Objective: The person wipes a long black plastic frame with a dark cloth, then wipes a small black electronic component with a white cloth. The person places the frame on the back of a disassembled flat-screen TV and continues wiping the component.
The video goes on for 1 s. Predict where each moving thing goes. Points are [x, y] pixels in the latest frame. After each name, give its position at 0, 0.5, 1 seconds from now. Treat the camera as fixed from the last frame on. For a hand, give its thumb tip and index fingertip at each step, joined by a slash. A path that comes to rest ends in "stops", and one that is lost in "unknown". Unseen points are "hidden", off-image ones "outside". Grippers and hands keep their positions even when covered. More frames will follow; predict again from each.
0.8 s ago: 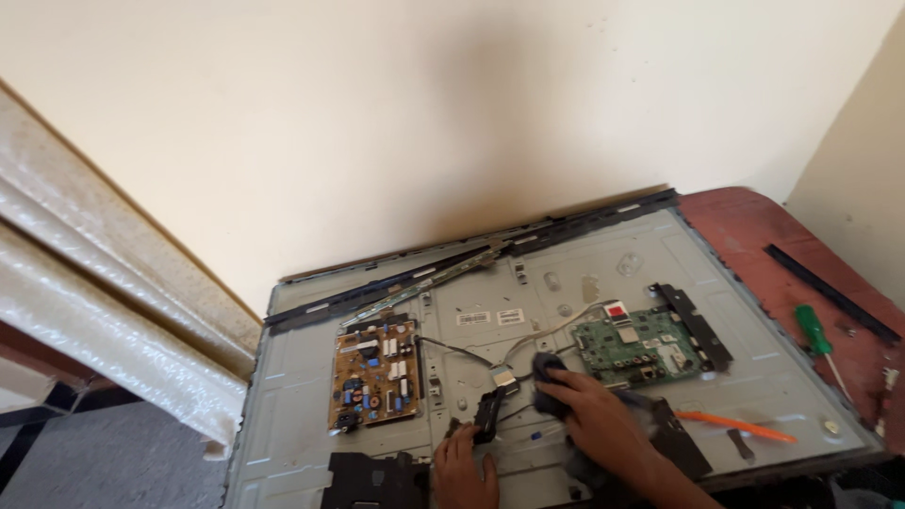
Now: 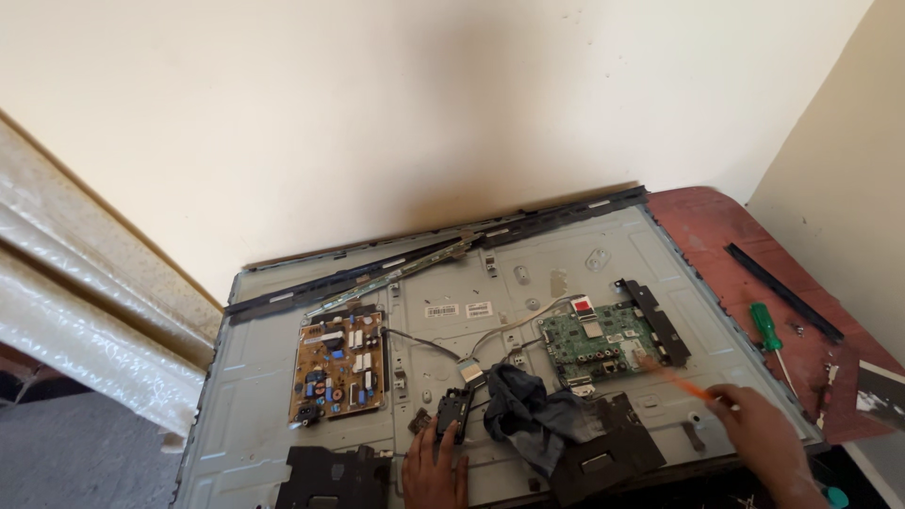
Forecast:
orange toothbrush: [686, 385] [634, 353] [634, 345]
right hand: [710, 402]/[709, 393] [653, 381]/[640, 357] [655, 367]/[642, 351]

